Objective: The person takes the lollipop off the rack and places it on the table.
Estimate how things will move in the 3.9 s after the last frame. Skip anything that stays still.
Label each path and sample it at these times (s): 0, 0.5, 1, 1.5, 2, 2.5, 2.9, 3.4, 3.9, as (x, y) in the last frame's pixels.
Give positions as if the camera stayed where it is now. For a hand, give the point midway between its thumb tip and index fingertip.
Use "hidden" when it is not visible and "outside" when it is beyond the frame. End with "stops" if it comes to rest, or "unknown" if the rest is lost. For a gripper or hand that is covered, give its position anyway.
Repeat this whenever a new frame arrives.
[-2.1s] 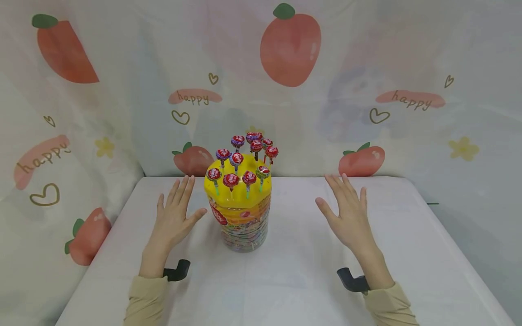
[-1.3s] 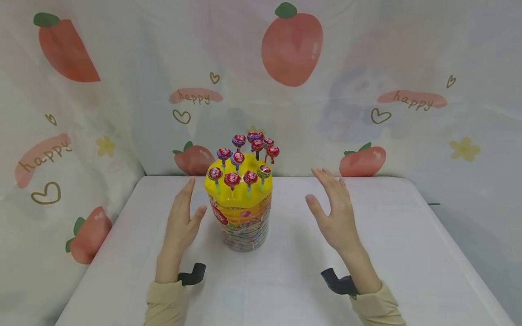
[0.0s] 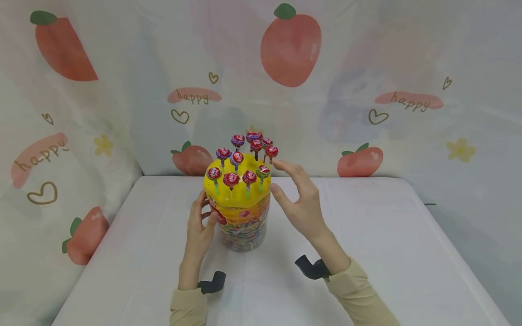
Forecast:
green lollipop: (263, 171) (263, 172) (263, 170) (277, 167) (291, 178) (293, 186) (292, 192) (290, 199) (289, 203)
right hand: (281, 175) (272, 173) (270, 171) (285, 168) (300, 177) (301, 186) (299, 191) (299, 197) (299, 201)

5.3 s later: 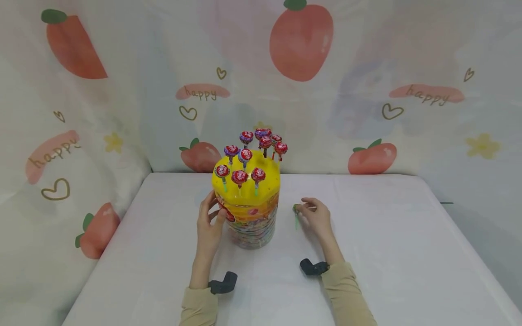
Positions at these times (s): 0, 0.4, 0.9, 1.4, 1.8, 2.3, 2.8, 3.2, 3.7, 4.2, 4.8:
red lollipop with green stick: (258, 175) (258, 175) (258, 175) (258, 175) (258, 175) (258, 175) (258, 174) (257, 174) (273, 171) (294, 183) (303, 192)
right hand: (309, 202) (311, 191) (312, 187) (309, 190) (291, 185) (273, 179) (268, 176) (268, 175) (283, 172) (302, 184) (311, 192)

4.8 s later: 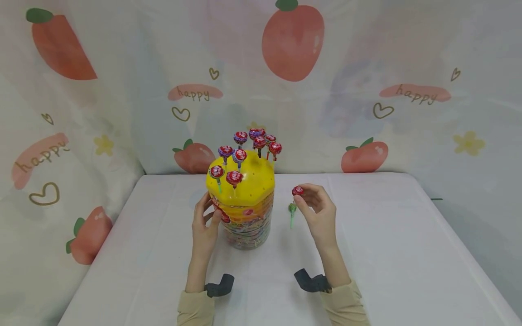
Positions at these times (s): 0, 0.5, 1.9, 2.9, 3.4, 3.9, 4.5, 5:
red lollipop with green stick: (298, 191) (300, 196) (301, 207) stops
right hand: (305, 191) (308, 195) (311, 205) (315, 207) (320, 201) (310, 193) (284, 196) (261, 190)

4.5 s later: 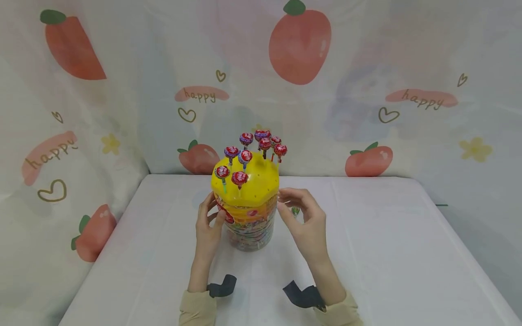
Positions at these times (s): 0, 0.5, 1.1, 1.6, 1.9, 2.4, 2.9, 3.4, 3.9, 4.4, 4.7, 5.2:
red lollipop with yellow stick: (240, 178) (240, 178) (240, 178) (239, 177) (245, 174) (272, 176) (297, 186) (306, 189) (315, 194) (316, 200) (317, 204) (316, 211)
right hand: (288, 198) (266, 191) (252, 183) (249, 178) (255, 174) (282, 176) (306, 186) (315, 188) (324, 192) (325, 197) (327, 201) (326, 207)

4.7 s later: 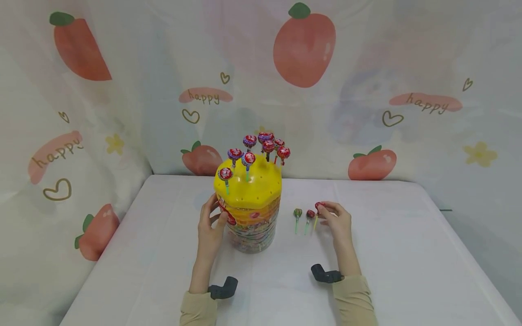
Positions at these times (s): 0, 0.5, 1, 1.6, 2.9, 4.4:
red lollipop with yellow stick: (320, 206) (319, 214) (317, 215) stops
right hand: (329, 204) (329, 210) (327, 212) (329, 212) (334, 184) (293, 153)

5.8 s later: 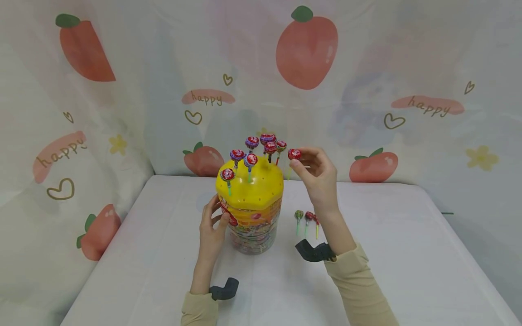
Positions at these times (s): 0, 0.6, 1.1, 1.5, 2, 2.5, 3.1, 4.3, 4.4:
red lollipop with yellow stick: (294, 155) (306, 180) (316, 195) (320, 198) (328, 205) (328, 213) (328, 217) stops
right hand: (303, 156) (315, 180) (324, 195) (329, 198) (337, 204) (339, 211) (338, 215) (341, 217) (342, 216)

